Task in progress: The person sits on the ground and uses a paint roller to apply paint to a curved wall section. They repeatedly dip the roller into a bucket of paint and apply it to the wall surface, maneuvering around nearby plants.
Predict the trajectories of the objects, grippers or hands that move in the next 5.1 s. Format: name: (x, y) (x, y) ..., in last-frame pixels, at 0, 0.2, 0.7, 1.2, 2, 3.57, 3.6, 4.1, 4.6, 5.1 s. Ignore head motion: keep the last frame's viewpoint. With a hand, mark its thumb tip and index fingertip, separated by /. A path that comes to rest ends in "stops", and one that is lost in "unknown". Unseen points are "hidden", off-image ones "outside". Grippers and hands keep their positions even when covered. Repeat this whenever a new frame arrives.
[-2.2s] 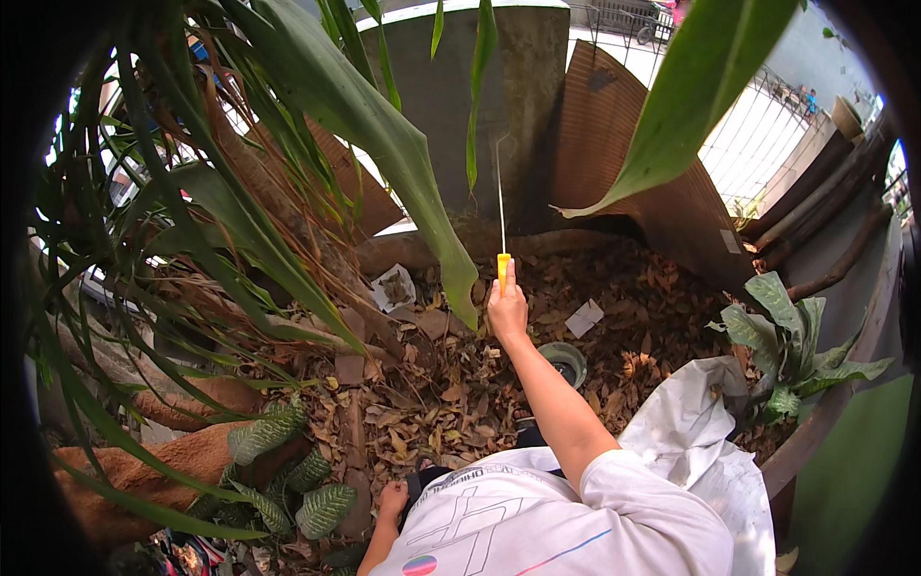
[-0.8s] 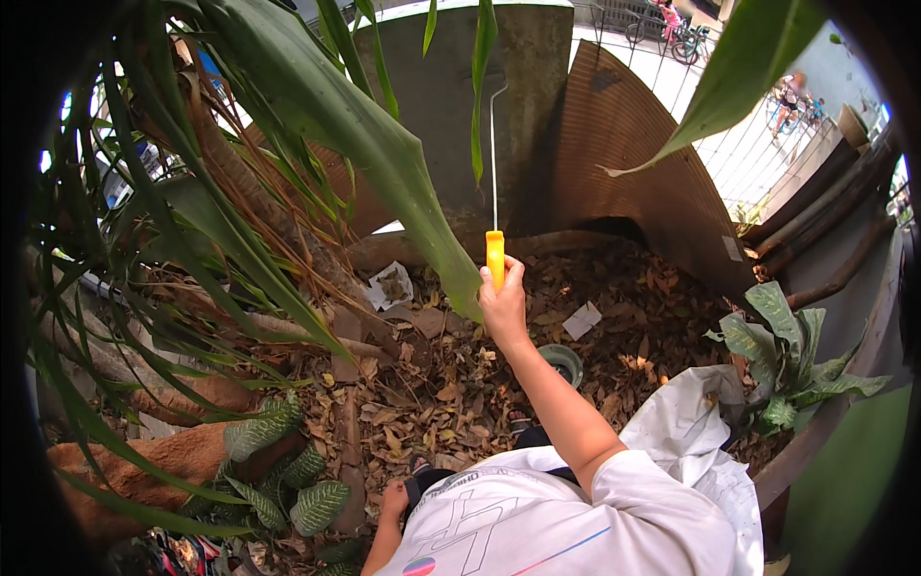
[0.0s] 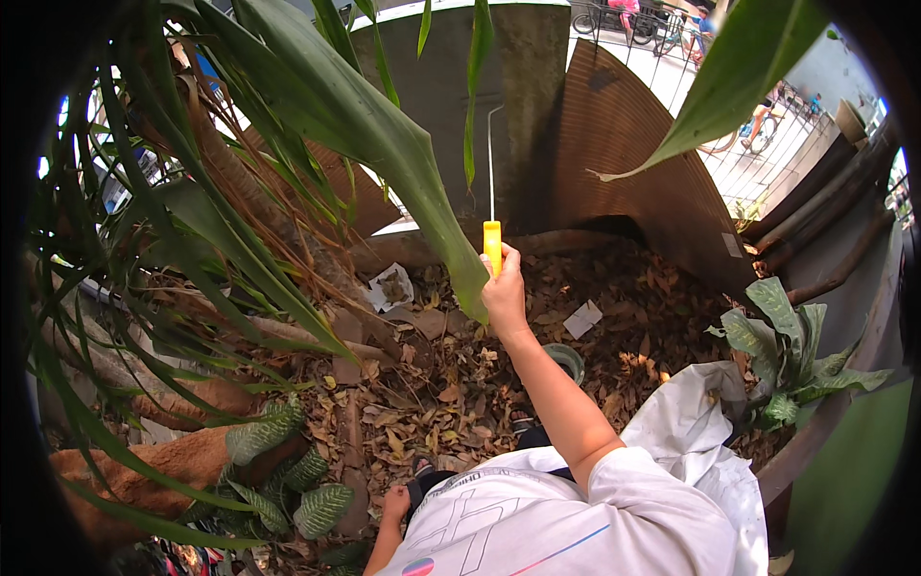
paint roller with yellow handle: (492, 193) (494, 169) (501, 216) (495, 199) (502, 245) (497, 221) (497, 224) (490, 202) (489, 176) (498, 201)
right hand: (485, 253)/(497, 246) (489, 251)/(505, 235) (493, 287)/(510, 273) (490, 275)/(506, 259) (494, 289)/(502, 286) (480, 273)/(488, 273) (481, 272)/(488, 273) (479, 243)/(489, 243) (479, 222)/(489, 212) (489, 274)/(498, 269)

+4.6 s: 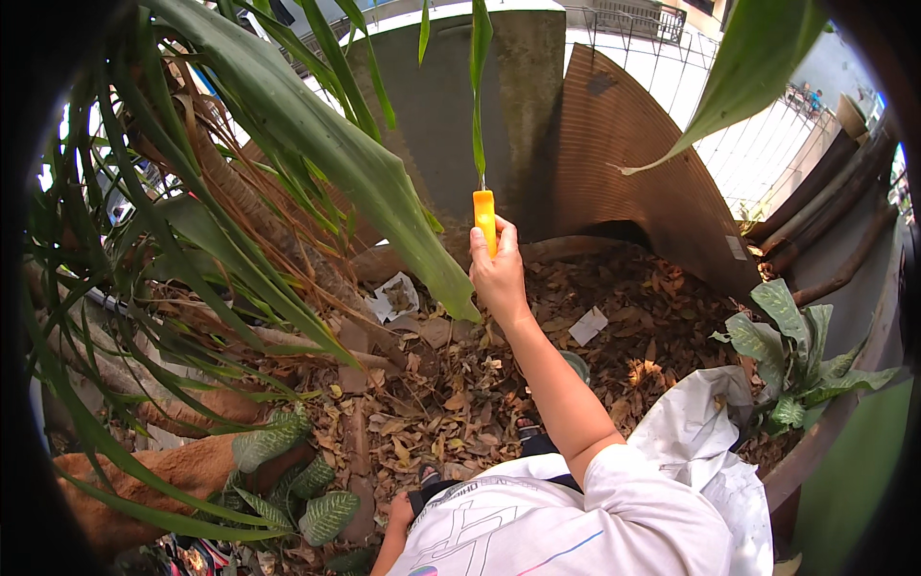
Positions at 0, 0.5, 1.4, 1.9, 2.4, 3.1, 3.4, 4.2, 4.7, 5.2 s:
paint roller with yellow handle: (484, 187) (494, 212) (500, 200) (500, 161) (495, 155) (493, 151) (502, 170) (564, 286) (597, 381) (569, 389)
right hand: (474, 234)/(484, 224) (487, 285)/(496, 279) (496, 278)/(505, 273) (495, 243)/(504, 237) (492, 242)/(501, 235) (491, 240)/(499, 235) (501, 251)/(508, 251) (590, 346)/(601, 346) (622, 406)/(631, 417) (579, 411)/(580, 417)

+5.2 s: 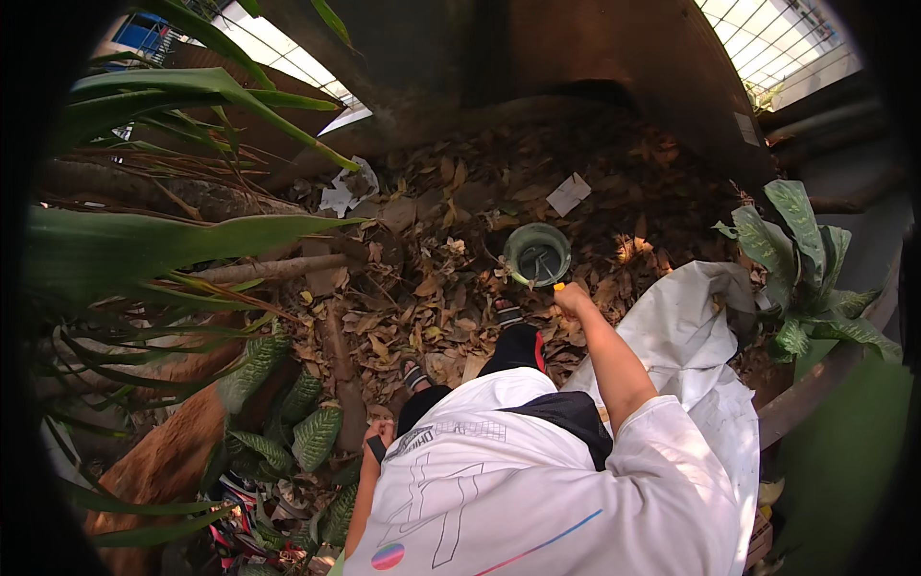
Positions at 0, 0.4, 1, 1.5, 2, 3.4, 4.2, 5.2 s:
paint roller with yellow handle: (547, 272) (546, 270) (552, 271) (548, 269) (551, 266) outside outside outside
left hand: (390, 419)/(389, 426) (392, 422)/(391, 427) (393, 411)/(391, 416) (390, 408)/(388, 411) (394, 401)/(391, 406) (396, 393)/(391, 392) stops
right hand: (559, 298)/(561, 304) (553, 295)/(558, 301) (562, 296)/(564, 302) (559, 297)/(566, 295) (565, 297)/(567, 303) (476, 87)/(509, 49) (454, 91)/(487, 54) (457, 87)/(490, 52)

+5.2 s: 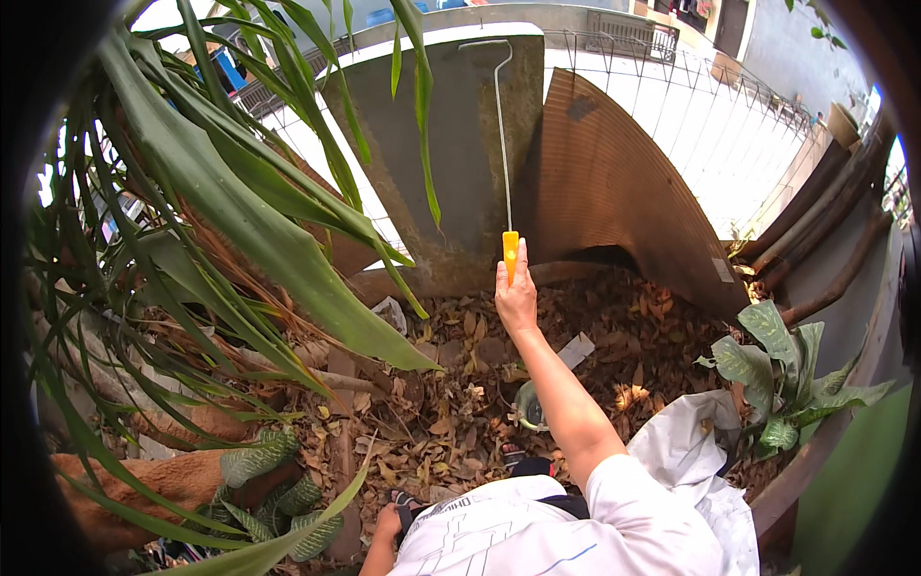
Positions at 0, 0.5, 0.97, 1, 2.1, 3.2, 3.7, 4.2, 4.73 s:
paint roller with yellow handle: (505, 167) (506, 170) (506, 182) (507, 180) (502, 174) (503, 162) (512, 238) (518, 220) (516, 192)
right hand: (502, 262)/(527, 236) (504, 266)/(528, 240) (501, 276)/(525, 251) (502, 276)/(526, 250) (496, 270)/(523, 242) (497, 259)/(524, 232) (508, 321)/(528, 298) (513, 302)/(533, 280) (514, 280)/(536, 255)

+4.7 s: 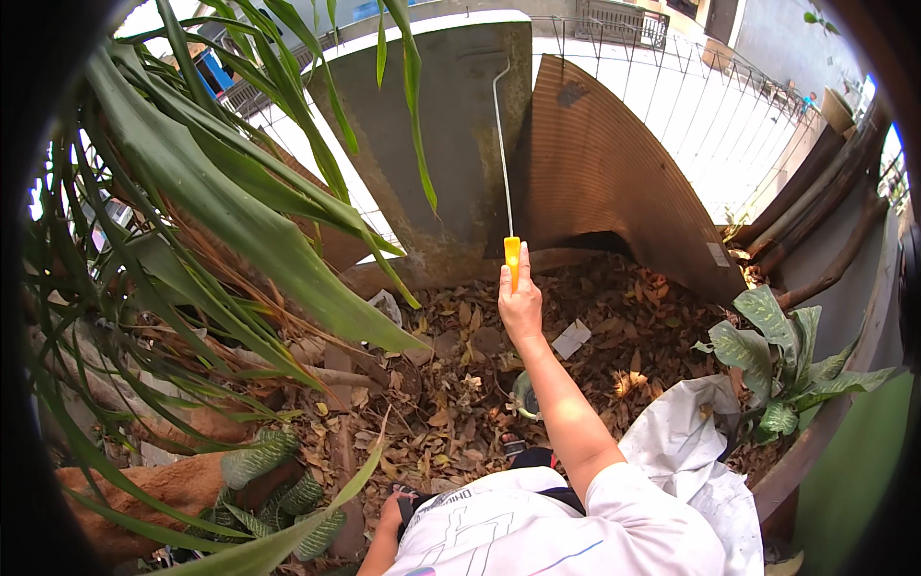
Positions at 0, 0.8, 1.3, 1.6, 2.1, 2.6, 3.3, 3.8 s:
paint roller with yellow handle: (505, 179) (511, 250) (503, 213) (504, 226) (499, 230) (500, 242) (500, 239) (496, 187)
right hand: (506, 268)/(527, 242) (508, 306)/(526, 289) (504, 290)/(523, 268) (502, 304)/(520, 283) (497, 289)/(515, 273) (497, 295)/(513, 281) (499, 295)/(516, 280) (494, 266)/(517, 242)

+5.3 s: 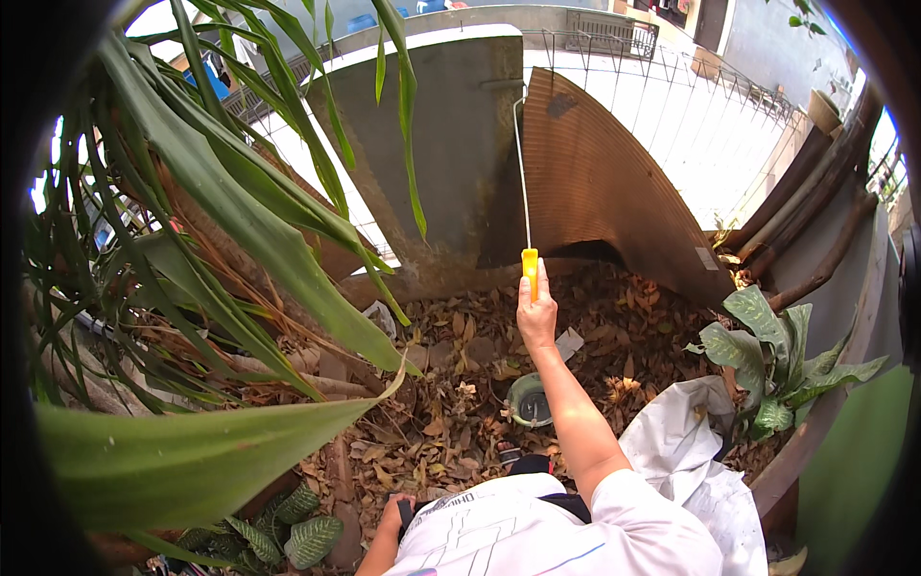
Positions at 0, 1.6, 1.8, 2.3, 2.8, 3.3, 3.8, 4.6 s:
paint roller with yellow handle: (525, 196) (578, 346) (575, 380) (549, 410) (541, 412) (545, 409) (545, 409) (562, 400)
left hand: (405, 492)/(408, 504) (412, 505)/(403, 511) (411, 503)/(401, 510) (394, 517)/(389, 526) (399, 529)/(393, 536) (404, 521)/(398, 530) (408, 517)/(403, 526) (413, 498)/(407, 505)
right hand: (525, 277)/(542, 255) (576, 410)/(591, 399) (581, 424)/(594, 423) (553, 434)/(567, 436) (546, 435)/(559, 432) (549, 431)/(558, 431) (554, 430)/(557, 435) (574, 430)/(581, 432)

